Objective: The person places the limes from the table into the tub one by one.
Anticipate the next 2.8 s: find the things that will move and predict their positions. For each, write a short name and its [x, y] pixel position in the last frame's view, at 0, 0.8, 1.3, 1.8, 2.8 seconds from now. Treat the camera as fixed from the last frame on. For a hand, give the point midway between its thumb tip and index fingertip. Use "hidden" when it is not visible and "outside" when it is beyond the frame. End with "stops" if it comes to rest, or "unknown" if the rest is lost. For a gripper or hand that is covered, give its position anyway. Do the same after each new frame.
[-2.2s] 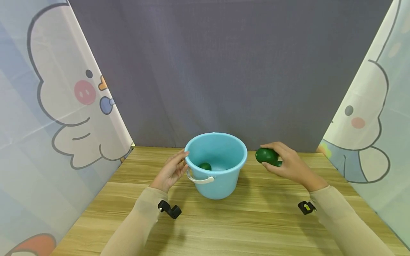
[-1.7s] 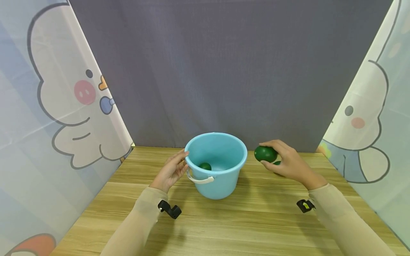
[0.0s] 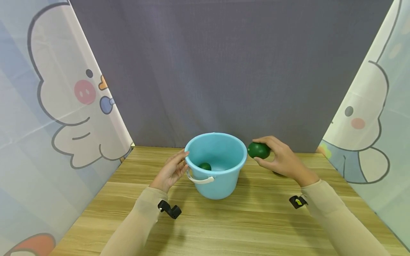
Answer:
dark green lime: [259, 150] [255, 149] [252, 149] [249, 148] [243, 148]
right hand: [256, 153] [252, 151] [250, 151] [246, 150] [240, 150]

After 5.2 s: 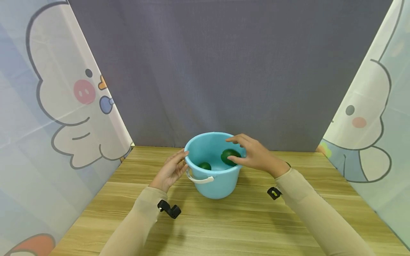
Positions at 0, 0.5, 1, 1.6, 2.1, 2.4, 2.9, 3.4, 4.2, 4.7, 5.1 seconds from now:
dark green lime: [231, 157] [226, 169] stops
right hand: [229, 152] [236, 150] [246, 149] [257, 150] [263, 152] [267, 154] [273, 156] [274, 159] [278, 165] stops

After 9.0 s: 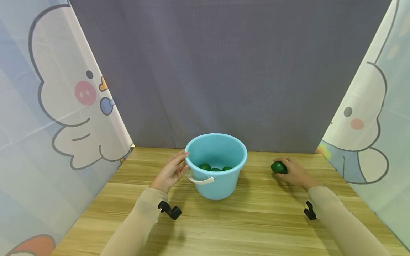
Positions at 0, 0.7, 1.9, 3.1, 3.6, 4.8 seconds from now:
dark green lime: [279, 168] [277, 165] [273, 160] [268, 155] [265, 152] [263, 151]
right hand: [278, 170] [276, 166] [271, 161] [265, 156] [264, 155] [261, 154]

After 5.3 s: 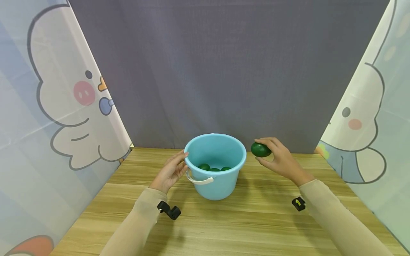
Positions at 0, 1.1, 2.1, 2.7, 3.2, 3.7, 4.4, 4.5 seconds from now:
dark green lime: [261, 149] [259, 146] [255, 144] [251, 143] [247, 142] [245, 142] stops
right hand: [259, 152] [257, 148] [252, 146] [248, 146] [245, 145] [243, 145] [239, 146] [239, 146]

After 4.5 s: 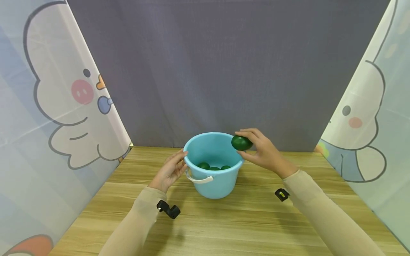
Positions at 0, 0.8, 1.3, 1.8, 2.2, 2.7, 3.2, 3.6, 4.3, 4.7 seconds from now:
dark green lime: [242, 142] [237, 144] [235, 147] [234, 148] [232, 153] [217, 163] stops
right hand: [239, 145] [233, 146] [230, 149] [229, 151] [229, 151] [234, 151] [238, 151] [241, 152] [247, 155] [252, 156]

